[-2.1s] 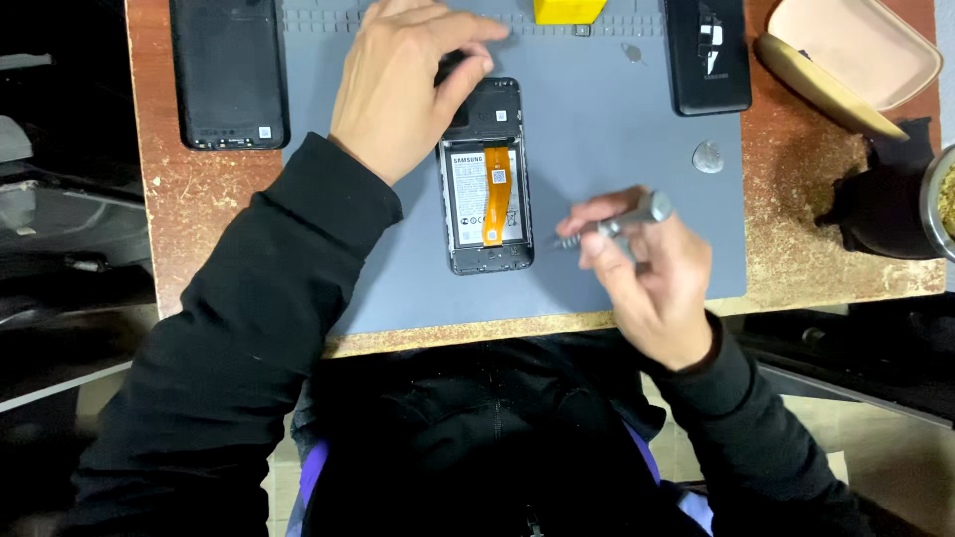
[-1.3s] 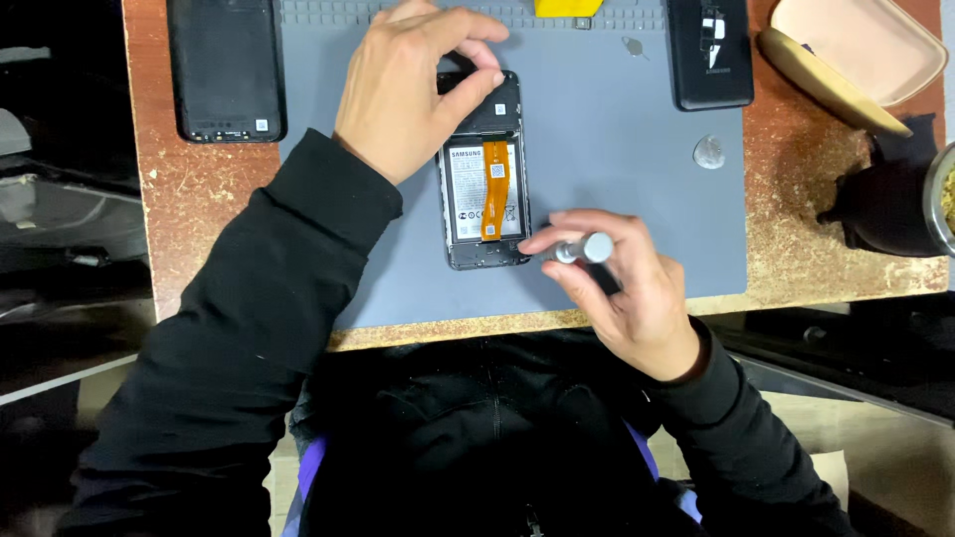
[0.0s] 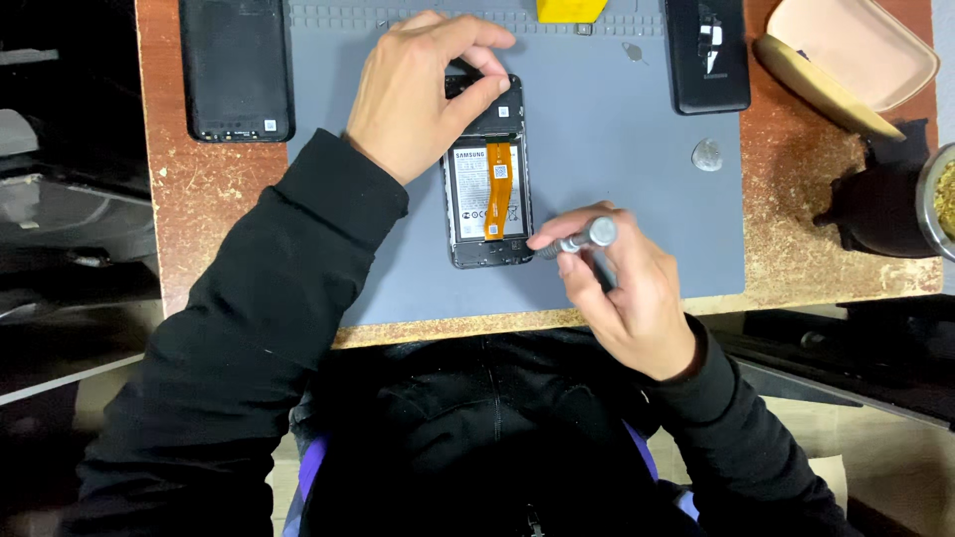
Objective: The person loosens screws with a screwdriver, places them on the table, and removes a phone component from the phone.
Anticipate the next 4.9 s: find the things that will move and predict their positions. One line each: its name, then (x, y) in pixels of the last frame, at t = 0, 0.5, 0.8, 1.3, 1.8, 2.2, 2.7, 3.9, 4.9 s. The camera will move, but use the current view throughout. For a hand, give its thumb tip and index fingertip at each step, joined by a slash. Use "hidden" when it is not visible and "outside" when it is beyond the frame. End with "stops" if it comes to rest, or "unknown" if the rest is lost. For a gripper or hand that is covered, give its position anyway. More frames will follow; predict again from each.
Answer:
silver precision screwdriver: (580, 239) (573, 250) (572, 239) (574, 250) (576, 232) (576, 236) (574, 238) (554, 4) (599, 212)
left hand: (501, 71)/(510, 49) (499, 74)/(511, 46) (499, 72)/(512, 47) (497, 74)/(510, 47) (497, 74)/(509, 48) (501, 74)/(511, 48) (500, 74)/(510, 47) (487, 47)/(492, 34) (494, 56)/(498, 65)
right hand: (566, 250)/(560, 242) (533, 274)/(543, 248) (555, 254)/(544, 239) (535, 266)/(540, 237) (559, 253)/(566, 230) (561, 252)/(559, 250) (557, 254)/(542, 233) (550, 12)/outside (587, 222)/(584, 201)

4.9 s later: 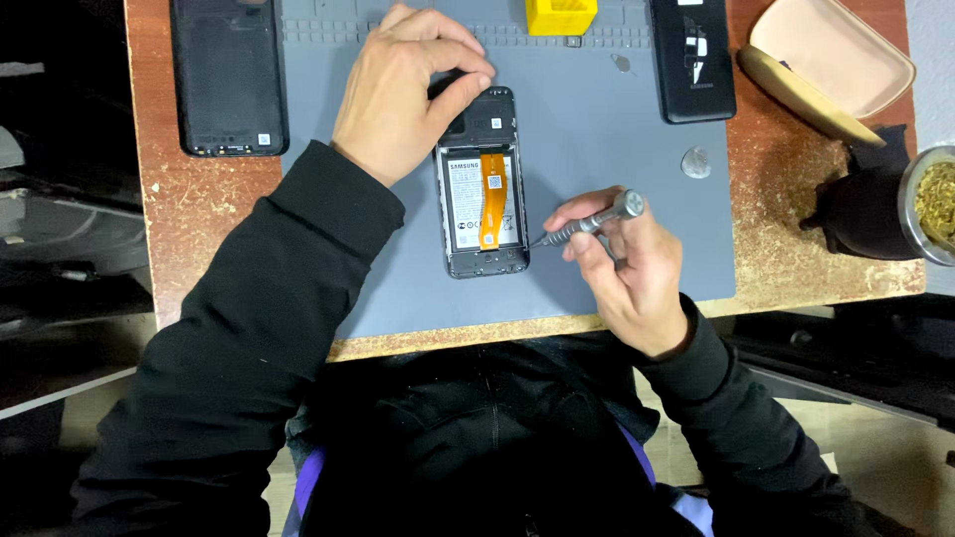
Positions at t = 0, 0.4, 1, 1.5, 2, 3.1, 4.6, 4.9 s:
silver precision screwdriver: (592, 222) (583, 230) (576, 236) (570, 239) (570, 227) (568, 229) (568, 224) (558, 228)
right hand: (581, 233)/(578, 212) (569, 242)/(557, 225) (554, 245)/(553, 233) (537, 257)/(534, 229) (550, 245)/(555, 212) (545, 239)/(555, 231) (555, 236)/(551, 228) (533, 247)/(547, 222)

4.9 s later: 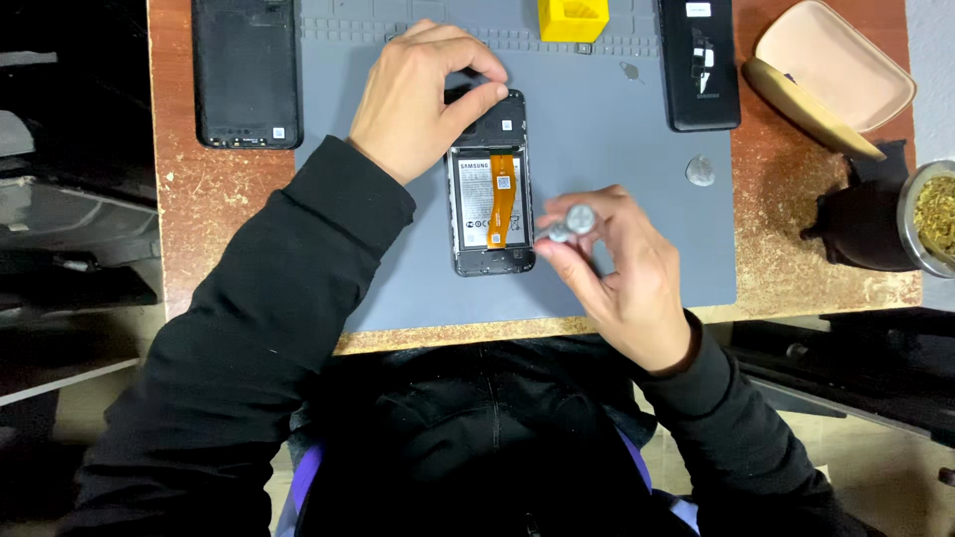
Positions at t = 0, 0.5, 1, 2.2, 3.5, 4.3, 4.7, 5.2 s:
silver precision screwdriver: (567, 228) (579, 225) (589, 213) (586, 220) (583, 227) stops
right hand: (542, 245)/(556, 221) (559, 238)/(567, 230) (575, 226)/(565, 201) (572, 229)/(574, 219) (547, 242)/(569, 213) (557, 241)/(577, 214) (567, 239)/(579, 230) (555, 240)/(562, 227)

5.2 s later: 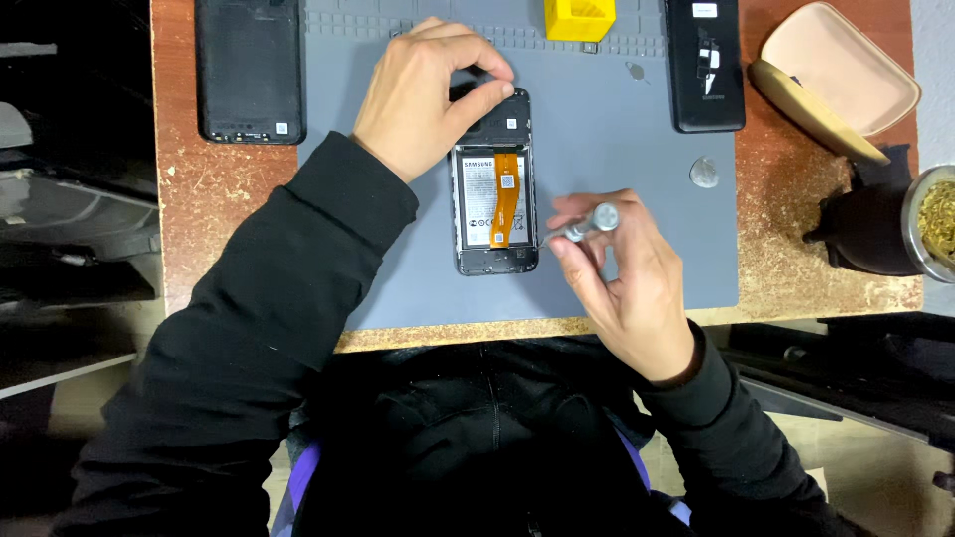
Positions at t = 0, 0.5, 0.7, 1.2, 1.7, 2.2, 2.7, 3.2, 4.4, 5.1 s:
silver precision screwdriver: (583, 227) (594, 225) (594, 227) (605, 236) (601, 238) (600, 238) (589, 244) (587, 238) (601, 215) (562, 24)
left hand: (507, 81)/(506, 83) (507, 81)/(506, 85) (504, 80)/(506, 84) (507, 81)/(507, 85) (508, 79)/(506, 84) (506, 81)/(508, 83) (507, 82)/(507, 83) (507, 81)/(506, 86) (506, 80)/(505, 84) (503, 66)/(503, 63)
right hand: (560, 240)/(567, 226) (580, 235)/(584, 210) (579, 237)/(577, 209) (585, 239)/(608, 232) (578, 239)/(592, 229) (578, 237)/(593, 230) (568, 253)/(557, 244) (551, 249)/(586, 226) (584, 223)/(584, 204) (539, 36)/(546, 19)

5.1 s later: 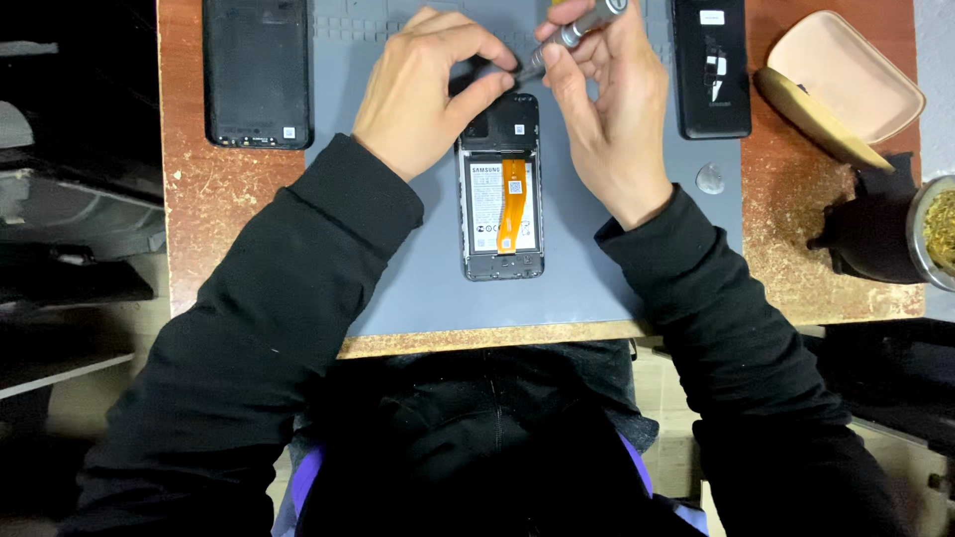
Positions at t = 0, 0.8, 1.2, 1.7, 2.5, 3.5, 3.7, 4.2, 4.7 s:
silver precision screwdriver: (573, 31) (601, 157) (580, 239) (573, 245) (549, 249) (550, 243) (550, 251) (550, 242) (563, 235)
left hand: (510, 72)/(511, 68) (505, 78)/(505, 90) stops
right hand: (549, 43)/(557, 26) (569, 174)/(577, 156) (558, 250)/(559, 231) (547, 257)/(552, 236) (537, 264)/(520, 248) (539, 258)/(535, 243) (516, 266)/(525, 243) (522, 258)/(537, 233) (544, 248)/(544, 231)

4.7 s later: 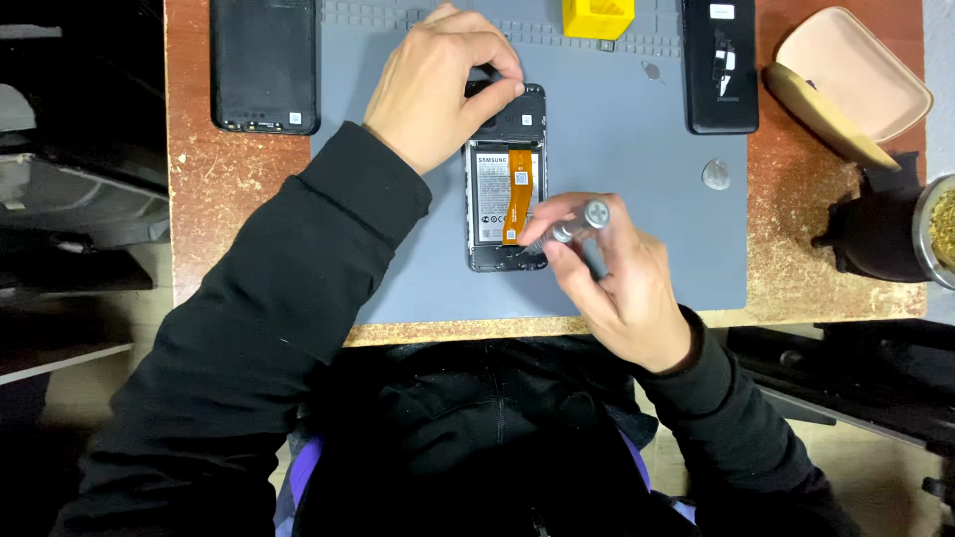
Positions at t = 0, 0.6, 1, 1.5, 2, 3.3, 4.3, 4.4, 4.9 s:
silver precision screwdriver: (571, 227) (560, 243) (558, 244) (563, 234) (563, 232) (563, 232) (576, 38) (573, 38) (613, 79)
left hand: (515, 79)/(514, 86) (515, 78)/(512, 87) (515, 79)/(511, 88) (516, 78)/(512, 87) (515, 78)/(514, 86) (514, 79)/(512, 88) (518, 61)/(514, 51) (515, 60)/(517, 61) (511, 65)/(508, 77)
right hand: (553, 239)/(553, 222) (524, 260)/(528, 237) (522, 260)/(526, 238) (535, 249)/(553, 226) (555, 242)/(539, 229) (544, 242)/(536, 231) (564, 40)/(567, 32) (559, 38)/(561, 30) (596, 87)/(594, 71)

